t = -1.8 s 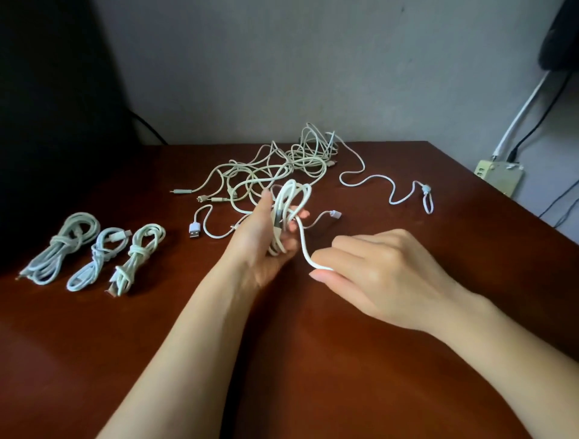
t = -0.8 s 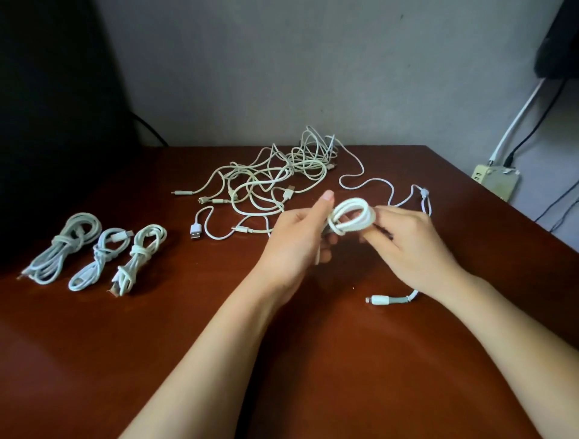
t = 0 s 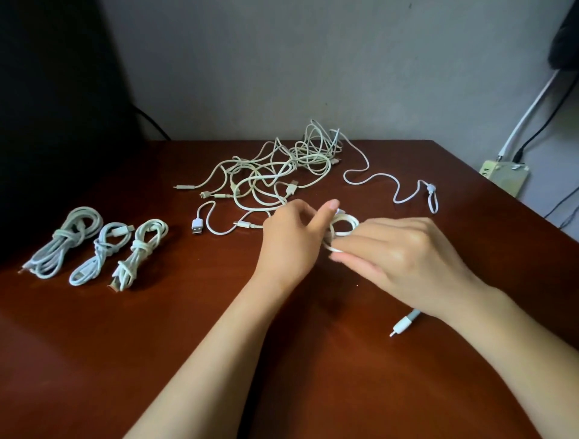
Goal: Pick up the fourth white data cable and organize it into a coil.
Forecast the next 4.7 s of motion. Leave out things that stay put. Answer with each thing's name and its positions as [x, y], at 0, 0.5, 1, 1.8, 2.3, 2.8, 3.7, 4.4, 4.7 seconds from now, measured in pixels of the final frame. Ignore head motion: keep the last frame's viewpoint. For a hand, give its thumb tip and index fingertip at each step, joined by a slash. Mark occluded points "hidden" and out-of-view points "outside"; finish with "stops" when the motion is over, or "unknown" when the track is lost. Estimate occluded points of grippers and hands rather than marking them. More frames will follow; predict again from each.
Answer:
thick white data cable: [337, 228] [364, 257] [346, 209] [321, 208] [354, 251] [369, 253] [314, 205] [340, 217] [343, 218]
left hand: [337, 197]/[322, 229] [370, 211]/[341, 251] [337, 184]/[343, 205] [312, 186]/[315, 211] [352, 209]/[324, 249] [367, 215]/[353, 256] [305, 191]/[320, 201] [325, 192]/[335, 232] [350, 201]/[348, 230]
right hand: [336, 244]/[342, 246] [357, 227]/[363, 226] [361, 216]/[350, 221] [343, 226]/[336, 223] [359, 206]/[358, 203] [363, 205]/[363, 202] [345, 220]/[343, 213] [335, 241]/[331, 237] [345, 221]/[354, 226]

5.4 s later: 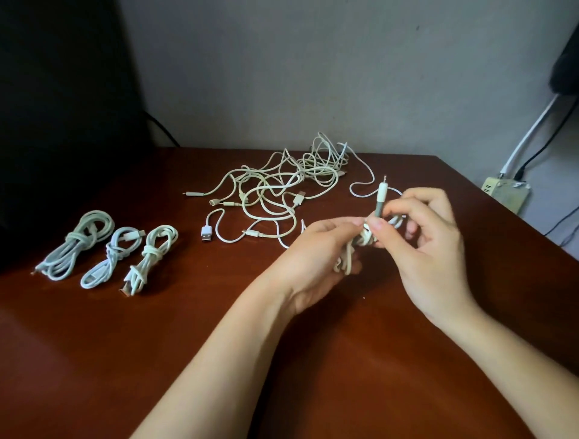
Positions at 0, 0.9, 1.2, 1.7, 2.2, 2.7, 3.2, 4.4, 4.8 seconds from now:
thick white data cable: [365, 235] [366, 216] [364, 218] [367, 231] [372, 239] [364, 235] [372, 221] [202, 245] [202, 243]
left hand: [362, 224]/[382, 235] [358, 214]/[373, 205] [355, 213]/[370, 204] [362, 223]/[381, 211] [386, 262]/[386, 207] [376, 243]/[381, 201] [363, 230]/[373, 229] [177, 295]/[166, 265] [180, 276]/[169, 244]
right hand: [370, 218]/[369, 214] [359, 233]/[355, 234] [367, 215]/[365, 238] [373, 213]/[387, 198] [378, 212]/[385, 215] [383, 210]/[380, 205] [396, 202]/[392, 195] [200, 258]/[191, 227] [203, 230]/[192, 222]

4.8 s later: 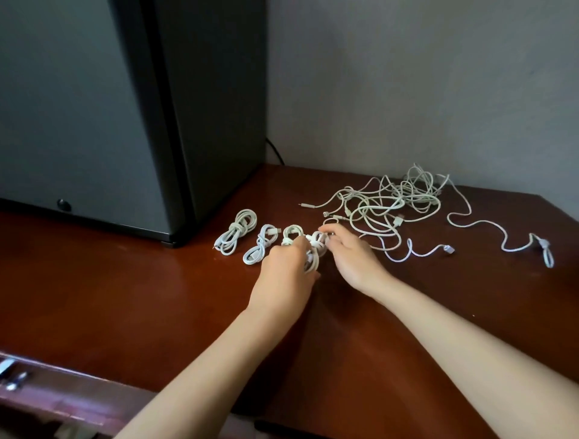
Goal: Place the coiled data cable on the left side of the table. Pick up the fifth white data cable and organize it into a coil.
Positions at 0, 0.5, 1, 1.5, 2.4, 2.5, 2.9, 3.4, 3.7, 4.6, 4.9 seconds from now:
thick white data cable: [315, 246] [320, 243] [301, 249] stops
thin bluish-white data cable: [398, 257] [398, 257] [398, 257] [411, 239] [475, 260] [478, 246] [468, 241] [441, 262] [462, 233] [440, 242] [431, 241]
left hand: [317, 267]/[308, 241] [325, 263]/[315, 242] [397, 238]/[374, 233] [415, 258]/[409, 240] [442, 243]/[434, 237] [442, 237]/[436, 236] [422, 258]/[400, 250] [412, 246]/[406, 247] [439, 238]/[438, 240] [398, 218]/[416, 216] [388, 222]/[405, 224]
right hand: [328, 235]/[316, 227] [329, 251]/[328, 232] [427, 261]/[412, 253] [426, 267]/[410, 236] [500, 225]/[511, 253] [521, 217]/[523, 245] [536, 217]/[540, 246] [454, 250]/[452, 255] [462, 247]/[456, 246] [451, 262]/[450, 262] [446, 262]/[448, 263]

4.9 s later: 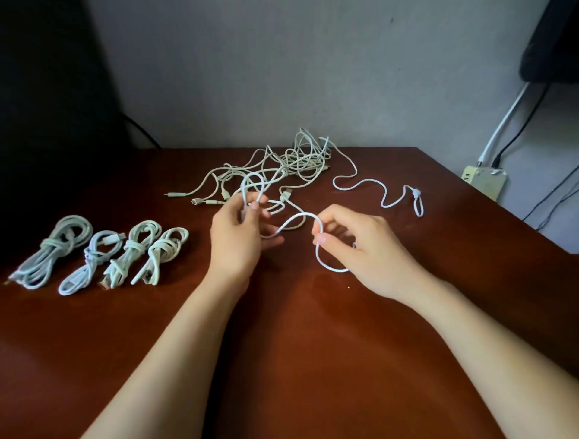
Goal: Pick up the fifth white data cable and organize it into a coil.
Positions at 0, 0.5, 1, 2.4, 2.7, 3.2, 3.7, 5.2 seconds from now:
thin bluish-white data cable: [299, 215] [325, 201] [329, 209] [335, 231] [326, 235] [303, 233] [268, 225] [310, 216]
left hand: [255, 200]/[270, 200] [316, 202]/[331, 230] [322, 224]/[345, 233] [324, 224]/[347, 225] [324, 227]/[344, 236] [312, 230]/[330, 230] [272, 212]/[287, 207] [300, 215]/[314, 203]
right hand: [315, 236]/[315, 238] [337, 204]/[324, 198] [337, 207]/[331, 210] [321, 224]/[323, 222] [320, 224]/[328, 220] [326, 216]/[326, 213] [311, 235]/[318, 239] [309, 241]/[309, 237]

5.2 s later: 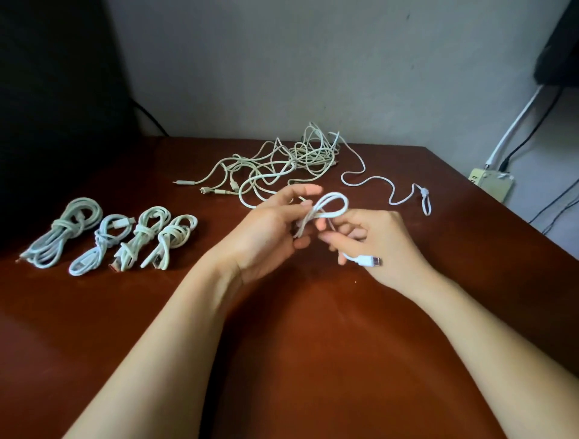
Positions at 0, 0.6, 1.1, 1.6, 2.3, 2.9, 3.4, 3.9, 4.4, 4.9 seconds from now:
thin bluish-white data cable: [321, 208] [300, 198] [318, 220] [349, 246] [313, 204] [340, 231] [346, 228] [323, 208] [328, 225] [328, 222]
left hand: [310, 207]/[326, 196] [284, 189]/[305, 200] [307, 209]/[319, 226] [351, 231]/[348, 258] [296, 205]/[287, 173] [328, 216]/[331, 231] [336, 210]/[340, 228] [315, 204]/[328, 217] [318, 224]/[333, 233] [312, 213]/[327, 225]
right hand: [319, 234]/[320, 229] [324, 216]/[309, 212] [306, 257]/[302, 259] [350, 199]/[338, 196] [318, 234]/[321, 246] [334, 209]/[337, 213] [340, 198]/[338, 212] [339, 207]/[330, 203] [337, 221]/[321, 194] [337, 217]/[324, 218]

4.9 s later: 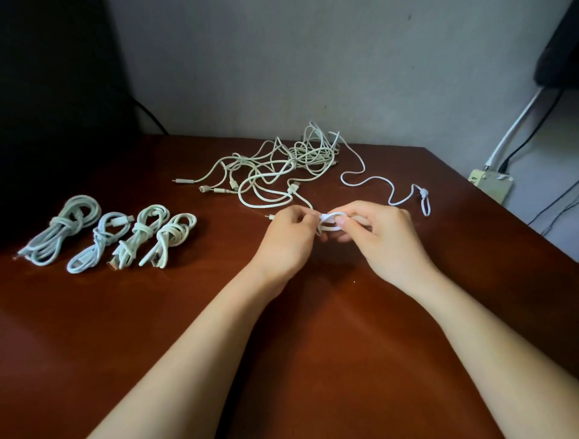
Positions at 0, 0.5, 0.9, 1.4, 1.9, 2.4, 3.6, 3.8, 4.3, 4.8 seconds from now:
thin bluish-white data cable: [327, 222] [327, 217] [323, 222] [328, 203] [342, 213] [335, 216] [341, 215] [329, 227] [240, 231] [83, 233]
left hand: [312, 212]/[327, 224] [312, 211]/[326, 217] [320, 208]/[326, 223] [331, 205]/[334, 202] [344, 220]/[350, 223] [347, 231]/[346, 223] [334, 225]/[328, 214] [309, 205]/[311, 208] [226, 213]/[226, 209] [68, 244]/[71, 228]
right hand: [337, 217]/[324, 218] [335, 215]/[333, 213] [341, 215]/[329, 220] [347, 196]/[339, 197] [349, 195]/[342, 198] [339, 206]/[338, 198] [352, 203]/[346, 193] [338, 213]/[332, 206] [249, 214]/[242, 207] [92, 220]/[77, 217]

